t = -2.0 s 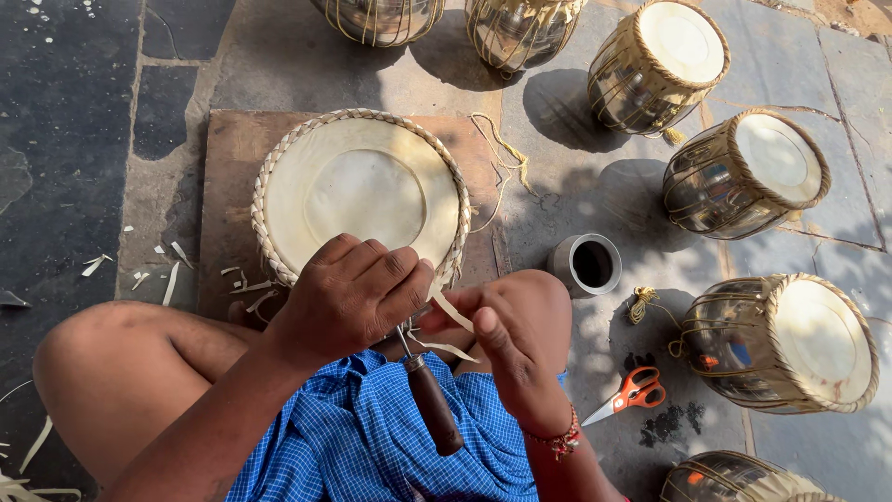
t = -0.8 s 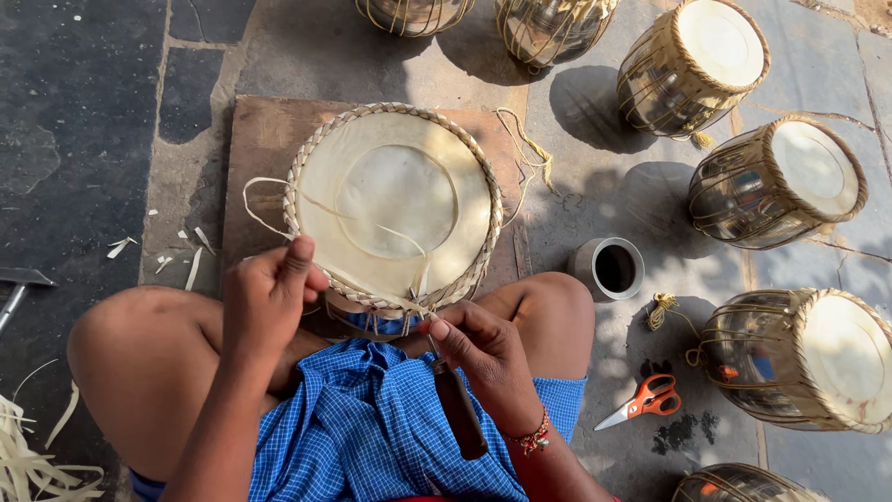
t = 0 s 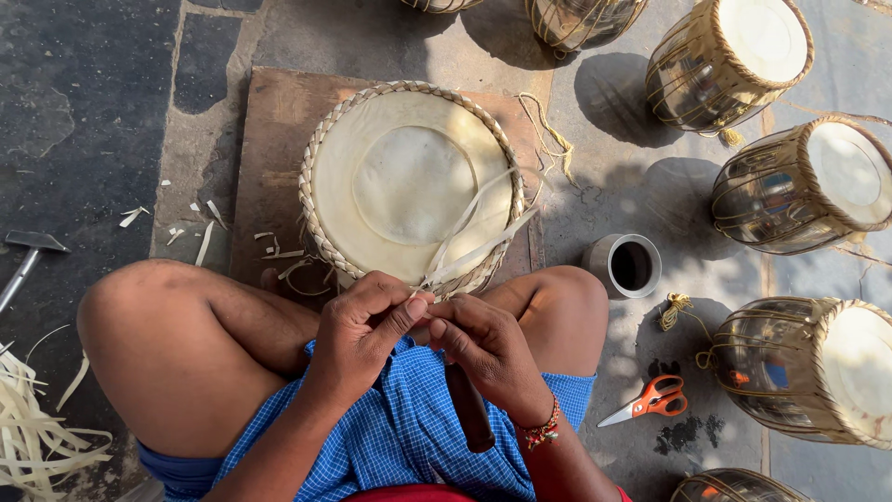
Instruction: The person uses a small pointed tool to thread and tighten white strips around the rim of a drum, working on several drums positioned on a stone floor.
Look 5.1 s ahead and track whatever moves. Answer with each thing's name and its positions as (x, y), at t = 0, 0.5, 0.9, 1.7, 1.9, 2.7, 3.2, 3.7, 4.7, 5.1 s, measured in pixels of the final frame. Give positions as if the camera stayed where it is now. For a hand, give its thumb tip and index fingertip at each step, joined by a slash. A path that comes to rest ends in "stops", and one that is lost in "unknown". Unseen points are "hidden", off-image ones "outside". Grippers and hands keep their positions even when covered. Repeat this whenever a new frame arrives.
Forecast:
wooden-handled awl: (463, 390) (459, 386) (457, 380) (451, 368) (451, 367) (452, 366) (447, 370) (450, 378) (450, 378) (469, 347)
left hand: (420, 305)/(426, 302) (436, 310)/(430, 305) (406, 283)/(395, 282) (411, 283)/(404, 280) (410, 284)/(403, 282) (416, 281)/(403, 284) (421, 285)/(412, 286) (421, 284)/(410, 283) (419, 282)/(412, 280) (422, 284)/(411, 273)
right hand: (432, 326)/(421, 322) (438, 320)/(435, 308) (452, 359)/(462, 322) (444, 376)/(427, 339) (449, 374)/(428, 338) (448, 373)/(429, 336) (427, 375)/(434, 332) (437, 288)/(434, 275) (456, 294)/(471, 287) (471, 396)/(474, 348)

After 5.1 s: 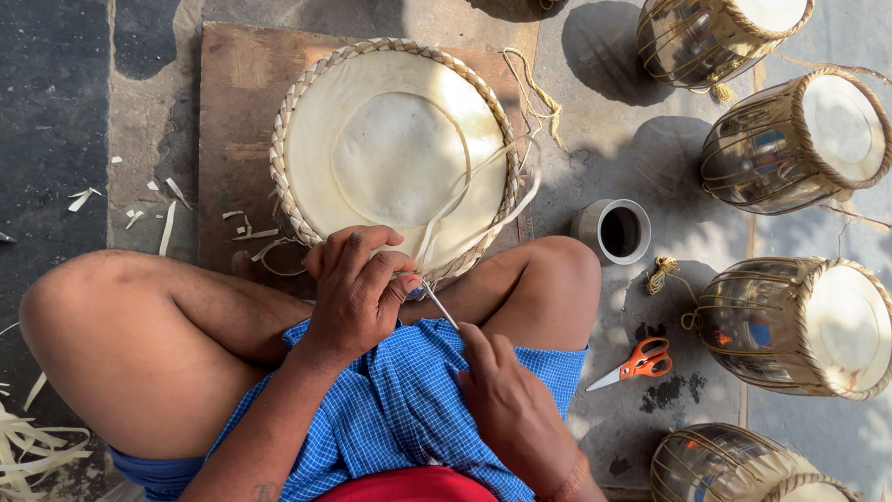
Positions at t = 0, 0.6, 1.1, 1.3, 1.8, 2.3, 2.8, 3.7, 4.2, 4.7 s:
wooden-handled awl: (461, 335) (400, 368) (392, 357) (392, 357) (392, 357) (392, 357) (392, 357) (398, 375) (648, 261) (674, 332)
white lacing strip: (460, 223) (414, 292) (457, 368) (421, 368) (461, 385) (428, 356) (421, 358) (414, 375) (534, 303) (468, 323)
left hand: (414, 272)/(402, 260) (410, 270)/(394, 253) (413, 261)/(392, 249) (414, 263)/(387, 263) (403, 273)/(396, 258) (398, 296)/(393, 286) (399, 302)/(392, 290) (421, 274)/(409, 268) (411, 289)/(412, 275) (447, 380)/(469, 365)
right hand: (464, 386)/(467, 337) (424, 337)/(424, 335) (517, 483)/(509, 457) (468, 342)/(479, 322) (497, 404)/(481, 397) (430, 289)/(436, 265) (401, 288)/(411, 273) (421, 358)/(415, 343) (684, 286)/(695, 233) (849, 315)/(801, 324)

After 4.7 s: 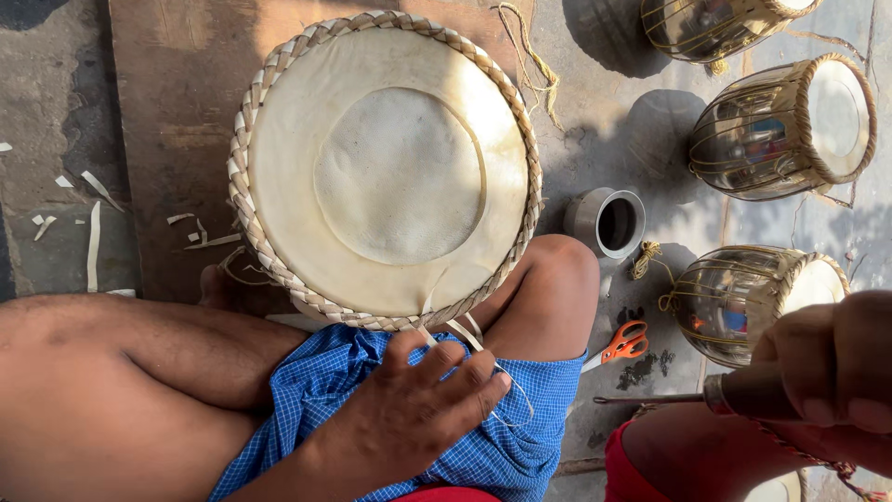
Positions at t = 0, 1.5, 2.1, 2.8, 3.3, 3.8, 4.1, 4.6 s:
wooden-handled awl: (732, 395) (553, 330) (528, 362) (450, 373) (449, 354) (465, 373) (465, 373) (460, 367)
white lacing strip: (474, 342) (474, 341) (482, 344) (492, 331) (501, 334) (469, 289) (457, 283) (435, 289)
left hand: (454, 409)/(478, 389) (404, 325)/(417, 312) (405, 313)/(418, 308) (423, 297)/(421, 290) (459, 257)/(459, 244) (457, 288)/(472, 276) (452, 287)/(473, 265) (428, 272)/(422, 267)
right hand: outside/(877, 396) (596, 368)/(544, 318) (530, 402)/(520, 351) (468, 377)/(434, 335) (448, 372)/(442, 317) (471, 283)/(461, 278) (473, 288)/(463, 272) (458, 349)/(472, 303)

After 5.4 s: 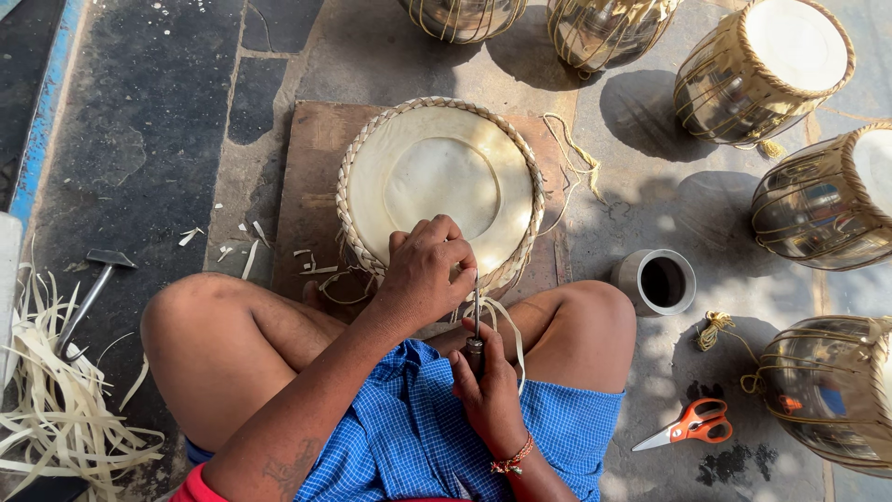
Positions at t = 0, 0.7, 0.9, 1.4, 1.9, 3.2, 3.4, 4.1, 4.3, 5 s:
wooden-handled awl: (475, 347) (476, 347) (476, 346) (473, 348) (479, 360) hidden hidden (481, 374) (526, 418) (506, 333)
white lacing strip: (507, 321) (514, 323) (513, 323) (514, 323) (496, 362) hidden hidden (511, 324) (510, 333) (471, 329)
left hand: (469, 273)/(461, 274) (469, 272)/(463, 273) (469, 270)/(461, 272) (469, 271)/(461, 271) (471, 273)/(464, 271) (466, 278)/(472, 274) (474, 284)/(476, 277) (471, 307)/(475, 286) (464, 305)/(468, 277) (456, 311)/(459, 293)
right hand: (453, 354)/(468, 319) (454, 353)/(465, 317) (452, 352)/(463, 317) (450, 352)/(466, 315) (495, 288)/(499, 267) (518, 261)/(524, 262) (515, 262)/(520, 263) (473, 361)/(464, 330) (516, 436)/(517, 411) (482, 317)/(479, 329)

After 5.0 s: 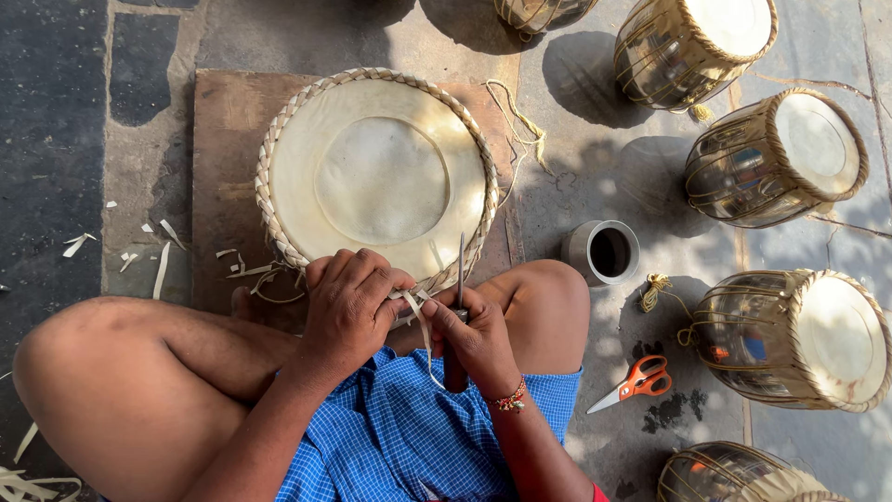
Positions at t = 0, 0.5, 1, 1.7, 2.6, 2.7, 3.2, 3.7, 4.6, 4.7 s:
wooden-handled awl: (459, 321) (535, 329) (559, 335) (451, 225) (431, 214) (435, 216) (433, 228) (413, 229) (421, 256) (421, 263)
white lacing strip: (422, 321) (445, 325) (417, 239) (349, 55) (318, 43) (316, 39) (308, 56) (313, 70) (357, 131) (336, 170)
large steel drum with braided rim: (378, 185) (379, 186) (373, 197) (370, 199) (362, 204) (361, 202) (365, 196) (368, 195) (376, 195) (375, 192)
left hand: (406, 304)/(408, 285) (405, 297)/(411, 284) (366, 163)/(355, 148) (374, 135)/(361, 134) (406, 160)/(354, 138) (406, 158)/(355, 138) (413, 151)/(369, 134) (387, 137)/(381, 143) (396, 171)/(396, 165) (402, 182)/(404, 169)
right hand: (433, 307)/(431, 318) (529, 312)/(520, 300) (544, 380)/(555, 318) (459, 266)/(465, 213) (433, 251)/(443, 200) (443, 256)/(456, 205) (455, 251)/(450, 218) (418, 255)/(431, 214) (415, 300)/(440, 241) (413, 307)/(441, 250)

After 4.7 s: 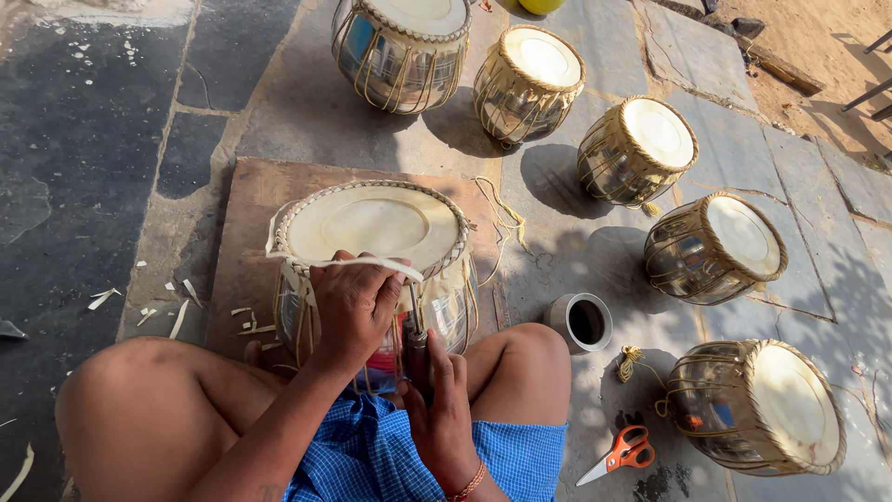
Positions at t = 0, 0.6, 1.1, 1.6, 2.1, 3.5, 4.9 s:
wooden-handled awl: (417, 343) (417, 383) stops
white lacing strip: (348, 261) (474, 386) (495, 403) (401, 315) (397, 242) (377, 250) (381, 249)
left hand: (404, 272)/(407, 261) (415, 308)/(419, 296) (408, 292)/(389, 278) (408, 292)/(405, 295) (425, 322)/(413, 322) (390, 317)/(380, 316) (394, 325)/(379, 326)
right hand: (406, 384)/(433, 331) (522, 433)/(503, 435) (489, 319)/(481, 310) (443, 368)/(431, 357) (436, 332)/(419, 302) (435, 335)/(433, 311) (432, 334)/(430, 312)

